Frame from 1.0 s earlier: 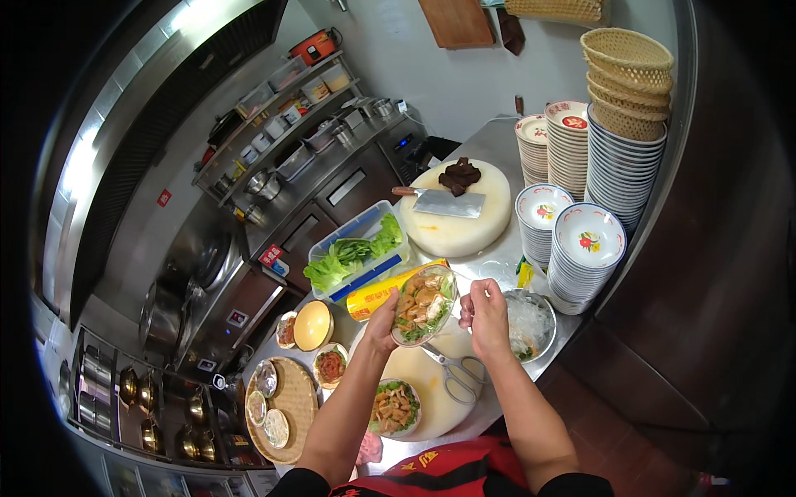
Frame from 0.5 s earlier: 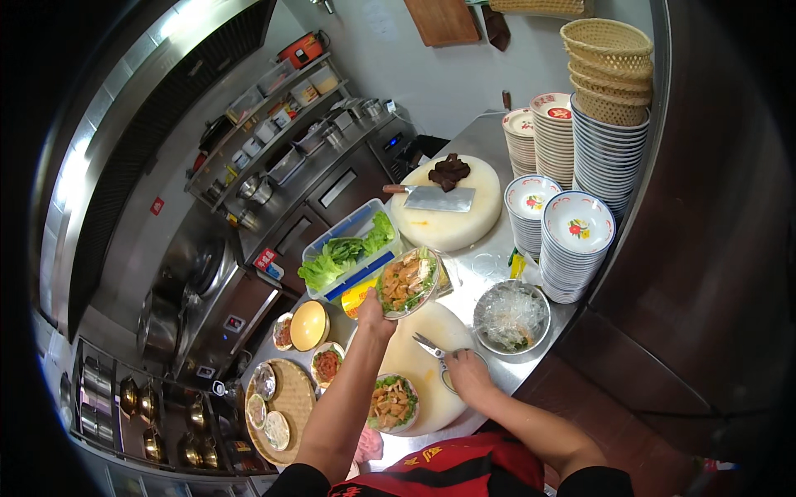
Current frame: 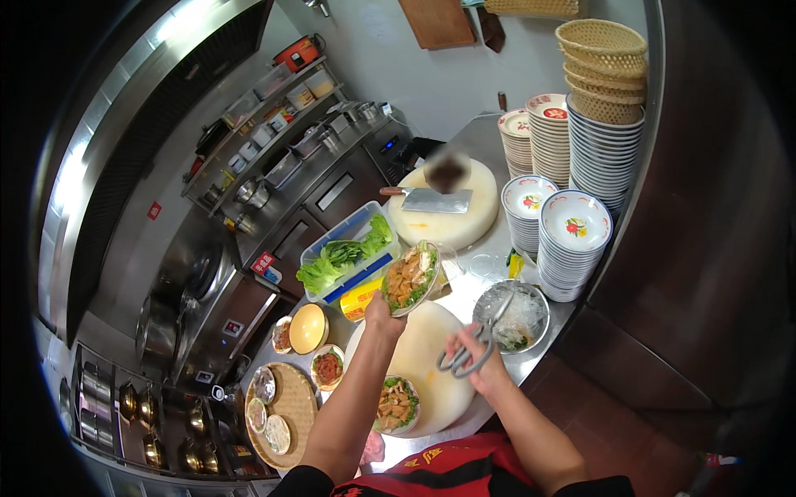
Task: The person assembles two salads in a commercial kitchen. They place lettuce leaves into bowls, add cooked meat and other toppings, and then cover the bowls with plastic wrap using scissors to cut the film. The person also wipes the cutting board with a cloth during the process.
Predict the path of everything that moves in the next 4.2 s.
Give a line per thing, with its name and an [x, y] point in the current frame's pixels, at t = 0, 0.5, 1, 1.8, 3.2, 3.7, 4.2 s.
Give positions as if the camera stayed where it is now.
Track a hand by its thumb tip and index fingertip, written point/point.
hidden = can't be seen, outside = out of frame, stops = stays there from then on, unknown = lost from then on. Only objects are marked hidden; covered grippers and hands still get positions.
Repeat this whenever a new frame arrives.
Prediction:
plastic-wrapped bowl of meat and lettuce: [410, 278] [426, 282] [436, 265] [449, 276] [440, 295] [423, 290] [417, 302]
gray-handled kitchen scissors: [480, 338] [514, 294] [488, 349] [499, 331] [494, 326] [446, 354] [448, 361]
left hand: [377, 291]/[392, 282] [388, 287]/[401, 283] [398, 279]/[409, 270] [409, 275]/[424, 271] [424, 256]/[435, 265] [401, 261]/[418, 265] [378, 286]/[397, 284]
right hand: [459, 335]/[467, 331] [498, 295]/[509, 287] [474, 355]/[480, 339] [497, 328]/[479, 334] [497, 325]/[471, 336] [450, 365]/[456, 353] [454, 250]/[437, 240]

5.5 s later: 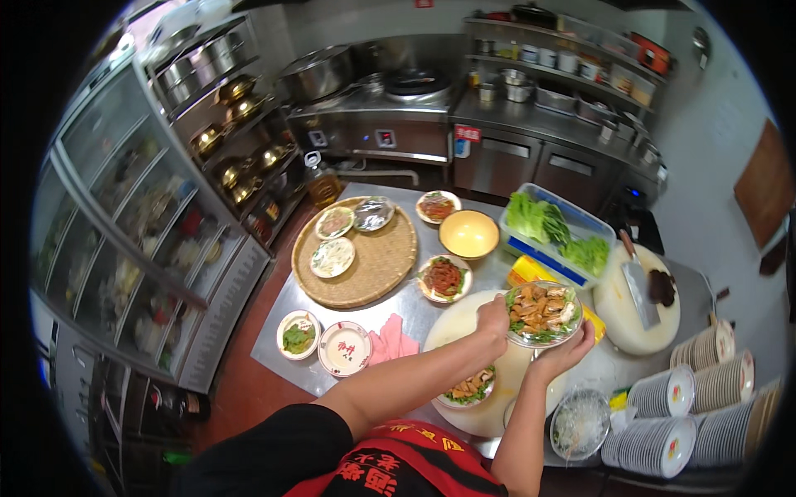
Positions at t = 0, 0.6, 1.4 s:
plastic-wrapped bowl of meat and lettuce: [542, 313] [377, 260] [384, 253]
left hand: [495, 295]/[507, 305] [349, 256]/[357, 258] [432, 379]/[437, 375]
right hand: [581, 331]/[588, 322] [509, 413]/[508, 411] [519, 447]/[534, 424]

